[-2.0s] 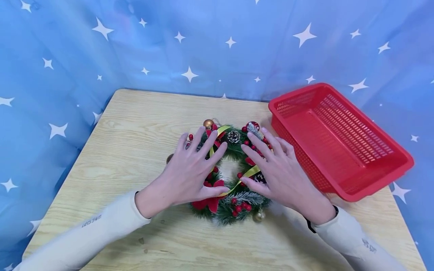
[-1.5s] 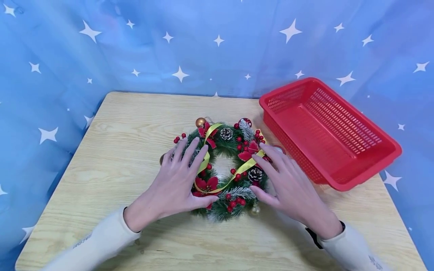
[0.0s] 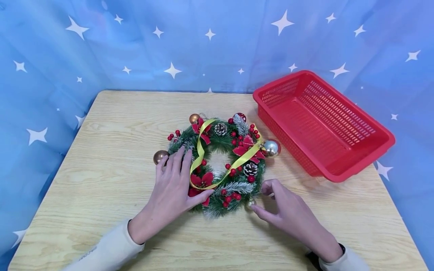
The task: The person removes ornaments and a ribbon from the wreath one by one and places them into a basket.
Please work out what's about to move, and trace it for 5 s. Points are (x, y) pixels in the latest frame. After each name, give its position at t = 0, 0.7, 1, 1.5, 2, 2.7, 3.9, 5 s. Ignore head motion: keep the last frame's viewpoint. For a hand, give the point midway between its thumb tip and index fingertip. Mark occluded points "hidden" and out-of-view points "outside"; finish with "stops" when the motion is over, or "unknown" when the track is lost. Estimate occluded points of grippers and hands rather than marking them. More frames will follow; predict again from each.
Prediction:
small pale gold ball ornament: (250, 205) (250, 204) (251, 200) (256, 199) (264, 192) (267, 178) (306, 139) (313, 122)
left hand: (208, 172) (214, 172) (217, 175) (216, 176) (214, 176) (210, 174) (209, 175) unknown
right hand: (262, 200) (256, 204) (258, 202) (262, 201) (270, 195) (273, 181) (312, 142) (318, 124)

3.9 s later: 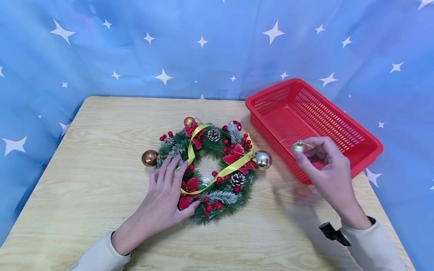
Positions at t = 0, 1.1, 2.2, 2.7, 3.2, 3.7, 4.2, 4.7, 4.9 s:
small pale gold ball ornament: (298, 148) (306, 131) (298, 148) hidden hidden hidden hidden hidden hidden
right hand: (304, 151) (311, 133) (297, 155) (298, 144) (247, 170) (242, 172) (240, 174) (236, 176) (234, 177)

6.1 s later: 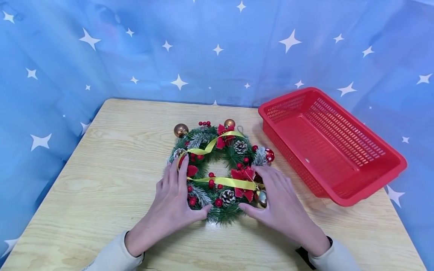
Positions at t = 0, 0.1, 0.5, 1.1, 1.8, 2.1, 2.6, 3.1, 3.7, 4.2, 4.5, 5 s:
large silver ball ornament: (262, 198) (262, 198) (265, 199) (263, 201) (261, 201) (264, 196) (267, 189) (271, 178) (289, 160) (305, 151) (313, 144) (322, 136)
right hand: (251, 186) (252, 186) (260, 187) (264, 196) (263, 201) (266, 196) (269, 189) (275, 177) (294, 158) (311, 149) (320, 142) (329, 134)

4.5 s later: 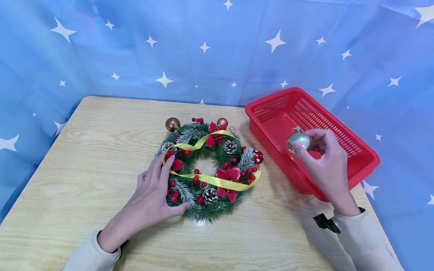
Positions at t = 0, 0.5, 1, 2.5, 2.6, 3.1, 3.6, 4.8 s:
large silver ball ornament: (299, 143) (306, 136) (310, 136) (303, 157) stops
right hand: (305, 141) (313, 133) (316, 135) (306, 154) (308, 149) (290, 144) (246, 175) (236, 180)

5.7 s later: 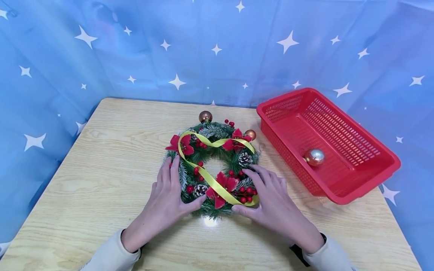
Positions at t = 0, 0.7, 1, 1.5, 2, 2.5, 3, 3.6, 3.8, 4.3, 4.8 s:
red polka-dot ball ornament: (269, 158) (269, 158) (269, 158) (269, 158) (262, 198) (262, 198) (262, 198) (265, 195) (269, 191) (280, 177) (302, 161)
right hand: (243, 189) (244, 190) (249, 187) (258, 185) (262, 191) (261, 197) (262, 199) (267, 195) (270, 192) (283, 178) (305, 160)

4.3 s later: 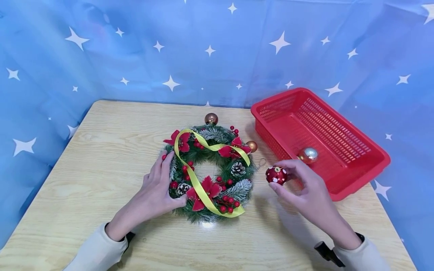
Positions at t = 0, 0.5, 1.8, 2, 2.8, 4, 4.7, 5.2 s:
red polka-dot ball ornament: (276, 176) (296, 159) (325, 138) (324, 141) (325, 150) (311, 143) stops
right hand: (279, 177) (299, 159) (329, 135) (329, 137) (325, 155) (279, 153) (249, 182) (244, 181)

